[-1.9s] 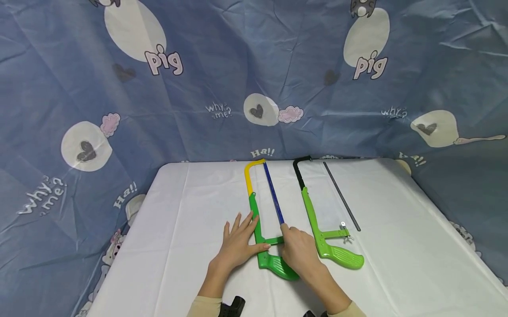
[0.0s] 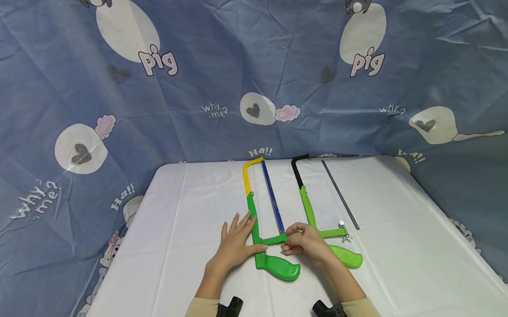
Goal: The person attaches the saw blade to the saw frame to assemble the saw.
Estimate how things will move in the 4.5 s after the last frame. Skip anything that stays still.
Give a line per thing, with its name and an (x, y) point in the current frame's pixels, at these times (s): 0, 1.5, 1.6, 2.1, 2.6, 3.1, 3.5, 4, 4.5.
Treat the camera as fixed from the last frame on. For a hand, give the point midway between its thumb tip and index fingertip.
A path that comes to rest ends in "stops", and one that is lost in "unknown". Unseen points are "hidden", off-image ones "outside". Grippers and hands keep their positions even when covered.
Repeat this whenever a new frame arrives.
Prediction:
right hand: (280, 238) (280, 242) (280, 241) (284, 241) (289, 227) (302, 218) (311, 217) (320, 216) (328, 215)

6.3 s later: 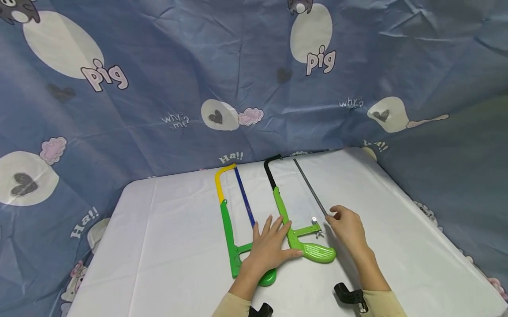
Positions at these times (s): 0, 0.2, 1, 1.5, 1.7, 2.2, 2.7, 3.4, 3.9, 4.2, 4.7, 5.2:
gray saw blade: (312, 189) (312, 189) (312, 190) (308, 190) (308, 190) (306, 187) (302, 185) (301, 186) stops
right hand: (323, 214) (322, 217) (325, 221) (326, 222) (326, 221) (320, 214) (314, 209) (312, 208) (309, 211) stops

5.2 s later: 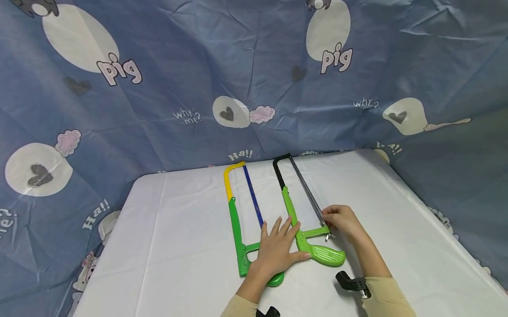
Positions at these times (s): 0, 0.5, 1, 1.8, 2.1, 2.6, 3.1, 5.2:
right hand: (317, 216) (317, 216) (317, 217) (320, 218) (325, 225) (323, 235) (320, 239) (323, 235)

